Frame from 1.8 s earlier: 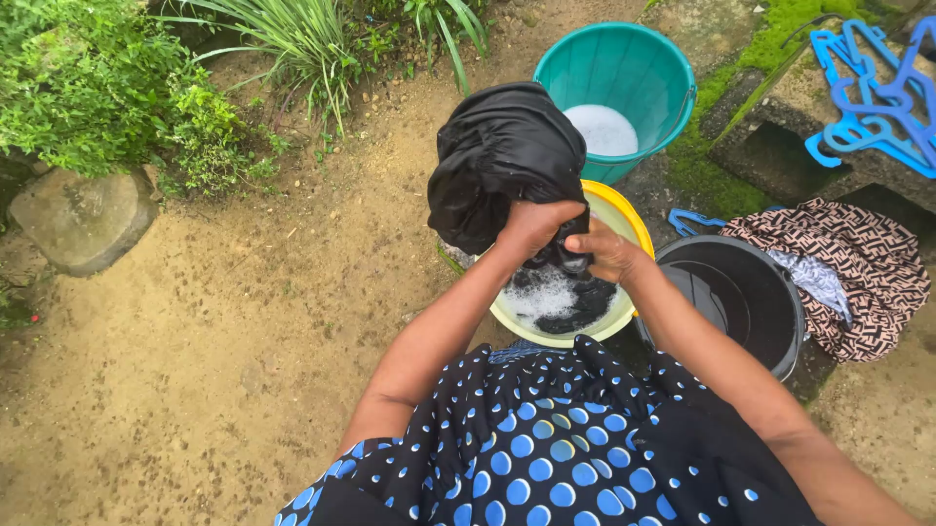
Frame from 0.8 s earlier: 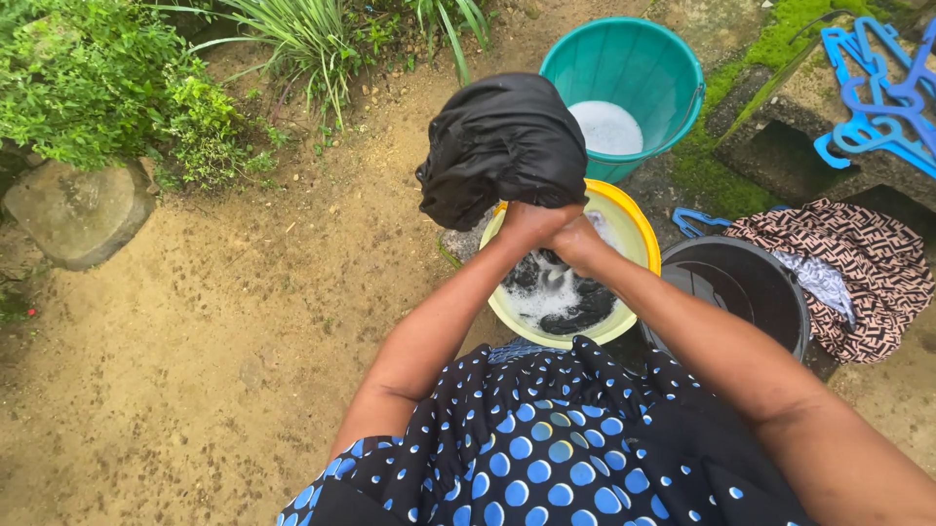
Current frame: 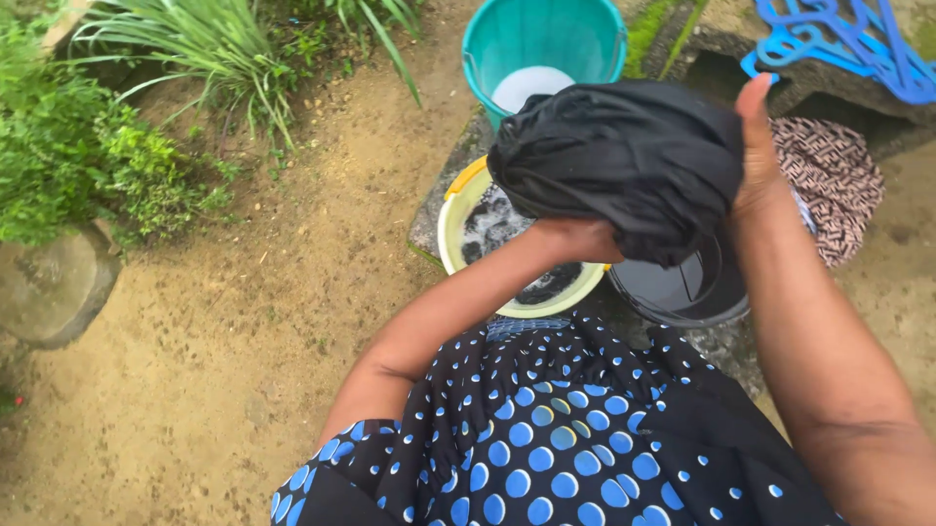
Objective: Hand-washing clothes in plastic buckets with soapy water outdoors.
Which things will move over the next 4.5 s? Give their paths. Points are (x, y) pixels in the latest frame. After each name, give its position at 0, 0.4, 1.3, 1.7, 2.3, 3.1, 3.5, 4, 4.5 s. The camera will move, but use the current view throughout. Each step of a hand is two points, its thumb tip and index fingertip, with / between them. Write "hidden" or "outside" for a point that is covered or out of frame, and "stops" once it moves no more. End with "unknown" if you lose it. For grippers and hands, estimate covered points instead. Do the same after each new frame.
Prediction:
large black garment: (622, 161) (748, 229) (686, 233) (624, 209) stops
medium black garment: (505, 234) (505, 234) (505, 234) (505, 234) (506, 246) (514, 211) (499, 234) (493, 228) (495, 220)
left hand: (652, 242)/(670, 195) (733, 248)/(751, 214) (630, 275)/(627, 254) (507, 220)/(499, 209) (483, 255)/(474, 242) (520, 231)/(473, 190) (476, 207)/(487, 205) (475, 206)/(492, 210) (471, 181)/(484, 182)
right hand: (776, 84)/(650, 99) (829, 222)/(781, 183) (730, 264)/(733, 219) (525, 266)/(516, 220) (533, 270)/(525, 236) (524, 165)/(519, 166) (475, 203)/(493, 195) (461, 236)/(465, 240) (502, 266)/(500, 239)

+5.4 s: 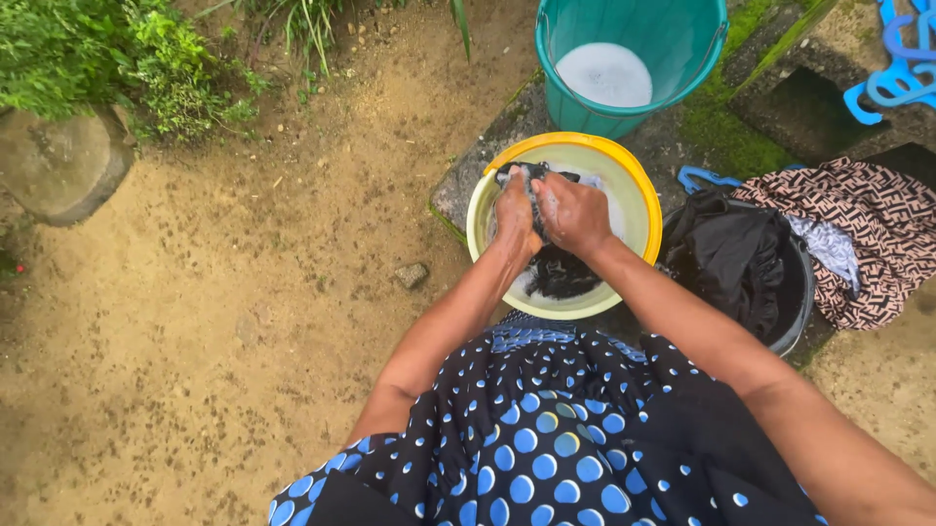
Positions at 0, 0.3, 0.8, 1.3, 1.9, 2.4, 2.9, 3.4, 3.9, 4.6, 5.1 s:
medium black garment: (550, 241) (552, 235) (564, 226) (559, 223) (541, 249) (550, 250) (550, 223) (551, 272) (552, 256) (555, 215) (562, 232)
left hand: (514, 169)/(534, 174) (516, 173)/(539, 182) (540, 215)/(491, 169) (538, 212)/(550, 195) (516, 155)/(531, 179) (517, 171)/(531, 174) (546, 269)/(534, 222) (540, 267)/(538, 237) (540, 248)/(538, 242) (537, 198)/(550, 174) (549, 190)/(532, 192)
right hand: (534, 186)/(549, 197) (531, 215)/(543, 224) (565, 222)/(566, 202) (570, 229)/(571, 208) (504, 215)/(533, 214) (521, 186)/(525, 186) (551, 270)/(545, 224) (559, 267)/(562, 266) (546, 246)/(546, 236) (595, 199)/(599, 197) (601, 150)/(578, 153)

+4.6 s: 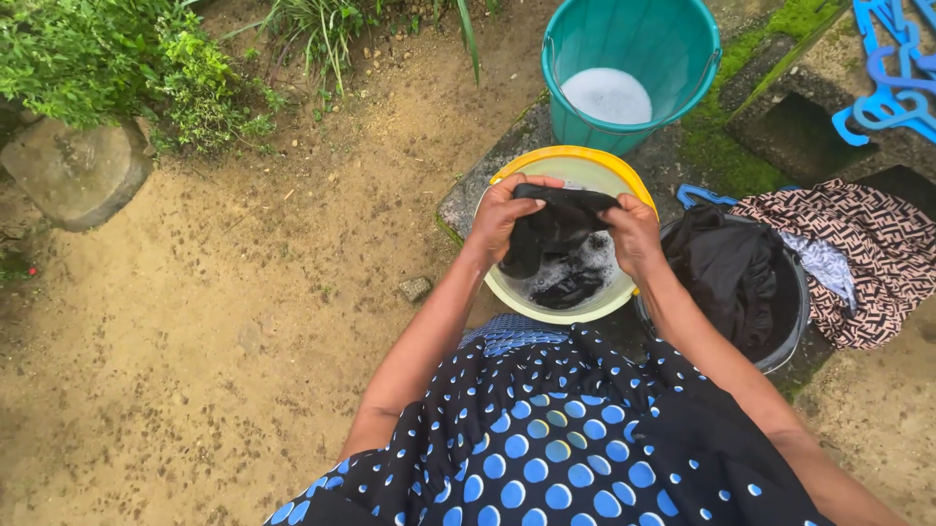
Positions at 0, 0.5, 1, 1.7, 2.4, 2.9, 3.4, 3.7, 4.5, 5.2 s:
medium black garment: (559, 226) (565, 242) (565, 261) (566, 252) (561, 219) (545, 263) (577, 249) (565, 254) (560, 295) (576, 217)
left hand: (542, 207)/(554, 186) (553, 202)/(537, 205) (536, 183)/(554, 195) (546, 205)/(548, 213) (538, 185)/(531, 174) (520, 182)/(529, 205) (570, 264)/(571, 222) (546, 307)/(550, 245) (544, 280)/(544, 281) (561, 197)/(559, 181)
right hand: (596, 215)/(600, 213) (602, 166)/(580, 169) (547, 187)/(562, 199) (559, 180)/(559, 192) (599, 176)/(587, 175) (525, 213)/(541, 214) (596, 200)/(619, 211) (556, 314)/(557, 253) (571, 281)/(573, 278) (589, 200)/(589, 180)

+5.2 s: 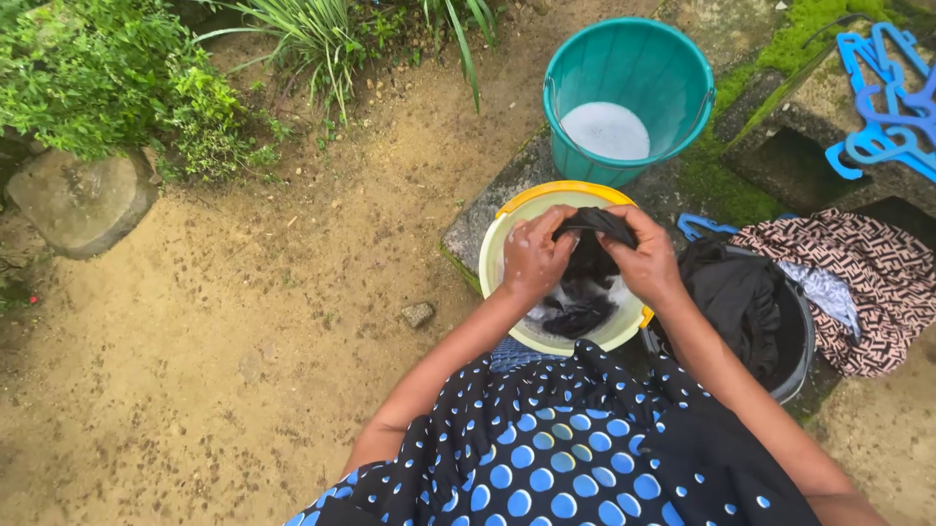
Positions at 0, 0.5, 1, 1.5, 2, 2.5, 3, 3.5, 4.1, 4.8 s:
medium black garment: (588, 251) (553, 289) (558, 293) (564, 299) (587, 303) (588, 315) (581, 325) (572, 323) (583, 246) (598, 231)
left hand: (573, 233)/(572, 217) (548, 307)/(545, 281) (545, 265)/(541, 251) (555, 280)/(552, 276) (572, 290)/(587, 262) (614, 320)/(605, 259) (599, 295)/(601, 261) (605, 270)/(595, 255) (620, 241)/(608, 233) (617, 244)/(611, 225)
right hand: (600, 235)/(600, 216) (556, 315)/(560, 285) (581, 341)/(571, 339) (560, 285)/(564, 274) (580, 289)/(589, 256) (603, 277)/(583, 251) (545, 272)/(559, 261) (552, 223)/(562, 236) (555, 292)/(555, 254) (545, 253)/(551, 238)

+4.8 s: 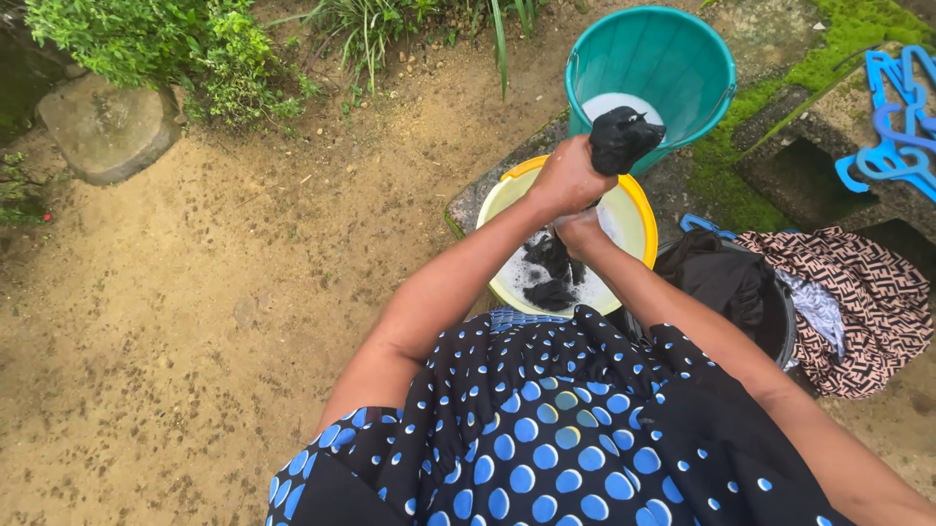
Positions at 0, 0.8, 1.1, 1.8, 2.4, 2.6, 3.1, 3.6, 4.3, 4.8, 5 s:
medium black garment: (597, 172) (626, 148) (621, 163) (613, 153) (570, 147) (569, 155) (687, 189) (710, 288) (701, 309) (728, 318) (722, 333)
left hand: (612, 174)/(609, 158) (532, 174)/(573, 198) (542, 174)/(555, 181) (564, 187)/(555, 165) (582, 254)/(591, 229) (581, 259)/(579, 234) (613, 288)/(616, 241) (567, 270)/(557, 255) (553, 264)/(544, 253) (585, 278)/(579, 265) (590, 285)/(587, 273)
right hand: (543, 197)/(551, 186) (577, 169)/(582, 169) (566, 189)/(572, 186) (573, 170)/(574, 169) (546, 186)/(562, 155) (546, 195)/(556, 179) (657, 211)/(703, 182) (666, 322)/(675, 315) (650, 331)/(651, 332) (678, 332)/(679, 331) (731, 320)/(725, 314)

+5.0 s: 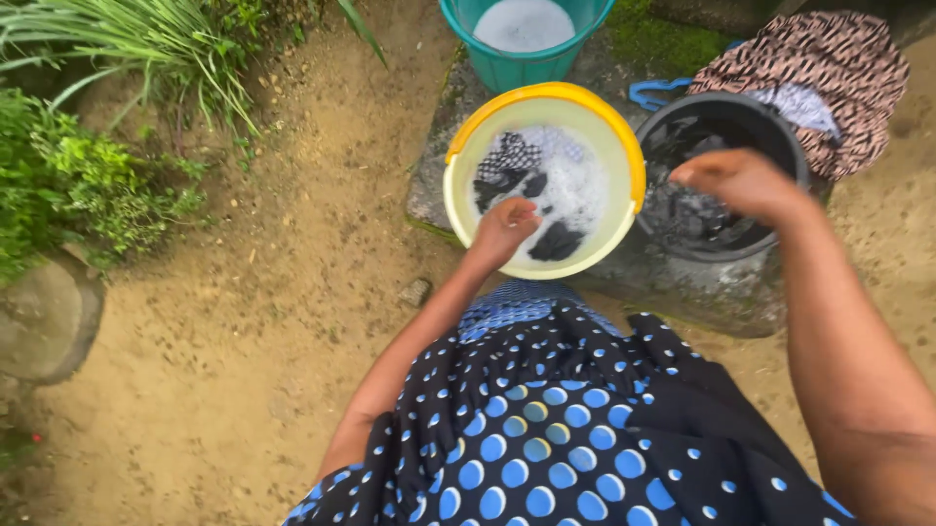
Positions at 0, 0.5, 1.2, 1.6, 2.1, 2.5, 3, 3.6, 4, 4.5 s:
small black cloth: (556, 241) (556, 241) (521, 205) (508, 172) (483, 175) (526, 196) (479, 177) (517, 204) (536, 246) (491, 197)
left hand: (539, 221)/(532, 209) (497, 188)/(502, 183) (482, 171)/(498, 190) (508, 153)/(523, 166) (495, 165)/(508, 167) (507, 175)/(523, 179) (480, 139)/(487, 155) (493, 158)/(499, 175) (491, 178)/(492, 183) (460, 153)/(505, 164)
right hand: (681, 182)/(675, 177) (507, 235)/(496, 193) (507, 175)/(521, 184) (477, 226)/(492, 229) (472, 202)/(490, 208) (515, 137)/(502, 147) (458, 185)/(480, 174) (512, 148)/(523, 164) (520, 232)/(518, 225) (489, 181)/(482, 180)

